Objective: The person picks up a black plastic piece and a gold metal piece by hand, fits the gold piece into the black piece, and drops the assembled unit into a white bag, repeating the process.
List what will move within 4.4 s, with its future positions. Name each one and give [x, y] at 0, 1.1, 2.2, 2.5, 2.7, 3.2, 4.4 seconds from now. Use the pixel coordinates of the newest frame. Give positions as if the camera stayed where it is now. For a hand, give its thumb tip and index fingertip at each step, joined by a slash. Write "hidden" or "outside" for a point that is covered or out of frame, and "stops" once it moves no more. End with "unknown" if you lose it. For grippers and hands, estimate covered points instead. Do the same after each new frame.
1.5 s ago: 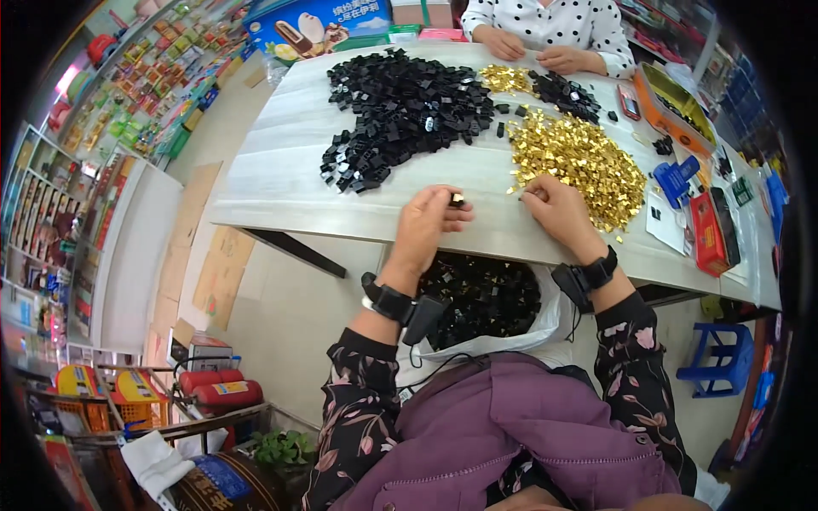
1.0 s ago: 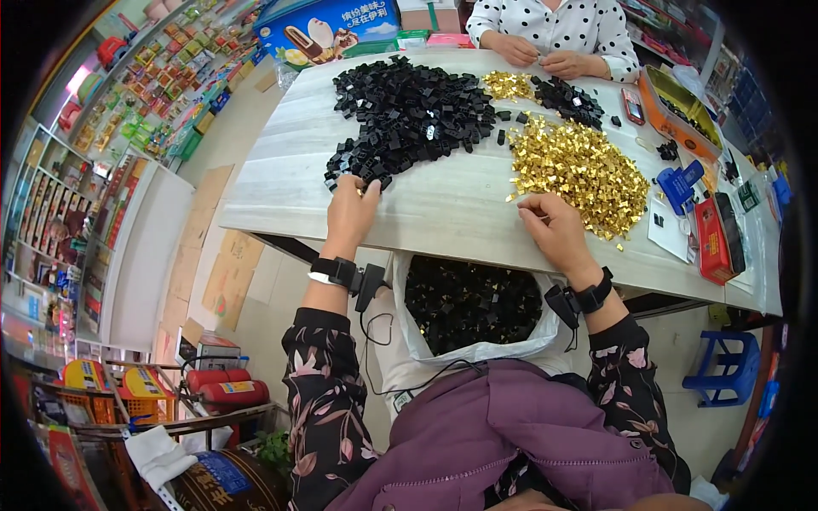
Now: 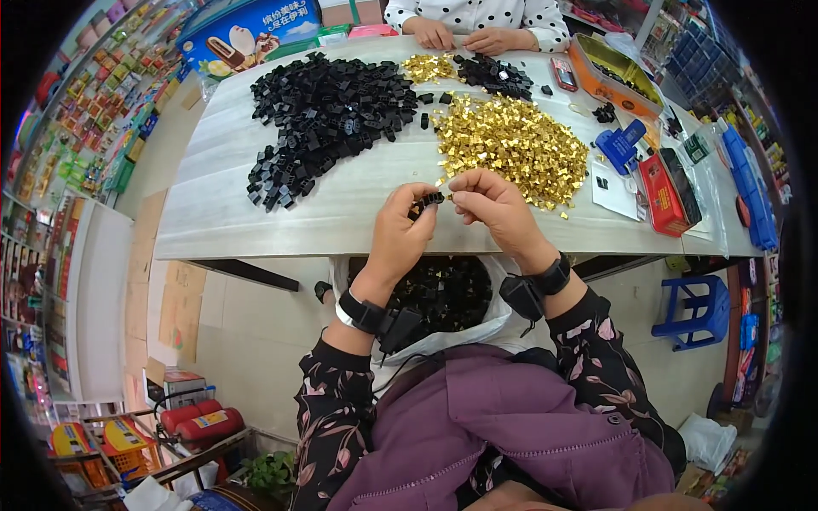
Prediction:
handful of black plastic pieces: [426, 202] [402, 195] [433, 206] [435, 209] [430, 208] [372, 210] hidden
small gold metal piece: [449, 197] [410, 187] hidden hidden hidden hidden hidden
small gold metal piece: hidden [450, 169] [447, 199] hidden hidden hidden hidden
left hand: [436, 208]/[433, 193] [421, 194]/[418, 181] [439, 211]/[443, 195] [440, 217]/[445, 200] [438, 213]/[444, 196] [363, 187]/[367, 182] [346, 193]/[338, 183]
right hand: [459, 197]/[451, 187] [442, 174]/[451, 172] [453, 200]/[452, 198] [452, 202]/[455, 209] [447, 198]/[451, 208] [457, 181]/[461, 174] [449, 208]/[449, 205]

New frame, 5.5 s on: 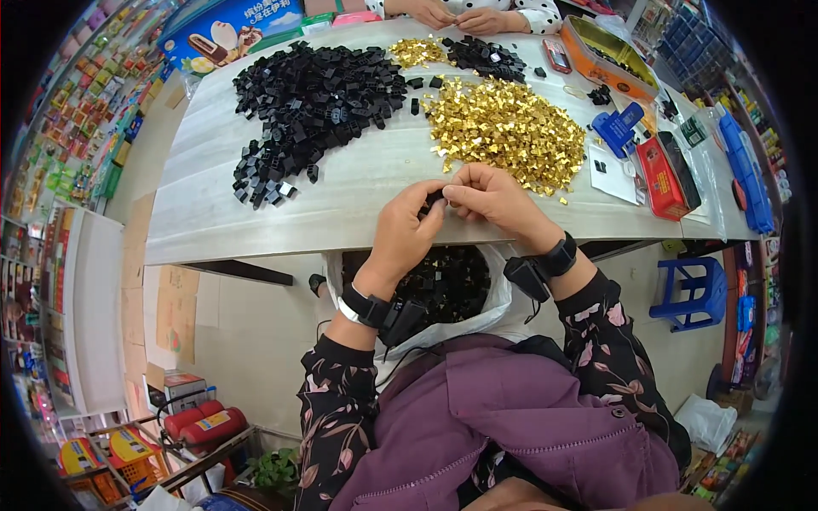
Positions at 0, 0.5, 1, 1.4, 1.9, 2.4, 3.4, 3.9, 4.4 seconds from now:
handful of black plastic pieces: [431, 201] [412, 186] [404, 190] [416, 199] [424, 192] [430, 198] [430, 200] [428, 197] [429, 189]
small gold metal piece: hidden [426, 174] [409, 184] hidden hidden hidden hidden hidden hidden
left hand: [443, 204]/[444, 187] [426, 187]/[425, 172] [428, 182]/[420, 172] [435, 196]/[433, 182] [431, 196]/[434, 181] [437, 202]/[440, 185] [436, 205]/[441, 187] [435, 201]/[442, 184] [421, 186]/[434, 178]
right hand: [449, 187]/[453, 196] [441, 168]/[445, 178] [455, 170]/[457, 166] [435, 181]/[433, 183] [446, 176]/[447, 187] [444, 187]/[452, 197] [449, 190]/[454, 200] [446, 194]/[449, 200] [449, 188]/[446, 189]

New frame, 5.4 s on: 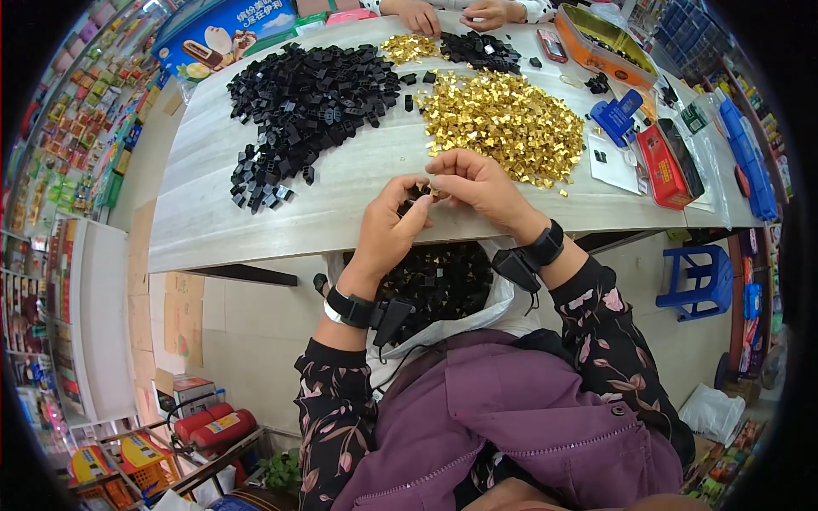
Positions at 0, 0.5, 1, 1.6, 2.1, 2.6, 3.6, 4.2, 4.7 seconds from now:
handful of black plastic pieces: hidden hidden hidden hidden hidden hidden [423, 190] [426, 196] [402, 188]
small gold metal piece: hidden hidden hidden hidden hidden hidden [438, 188] [423, 186] [411, 185]
left hand: [428, 200]/[426, 185] [430, 206]/[427, 190] [429, 208]/[426, 190] [426, 208]/[424, 189] [440, 277]/[439, 255] [328, 187]/[320, 178] [424, 199]/[422, 184] [427, 204]/[431, 190] [418, 189]/[412, 178]
right hand: [439, 177]/[430, 173] [440, 190]/[441, 195] [440, 190]/[443, 198] [434, 192]/[437, 199] [440, 170]/[443, 158] [445, 173]/[451, 165] [440, 182]/[441, 187] [436, 193]/[443, 199] [443, 171]/[447, 162]

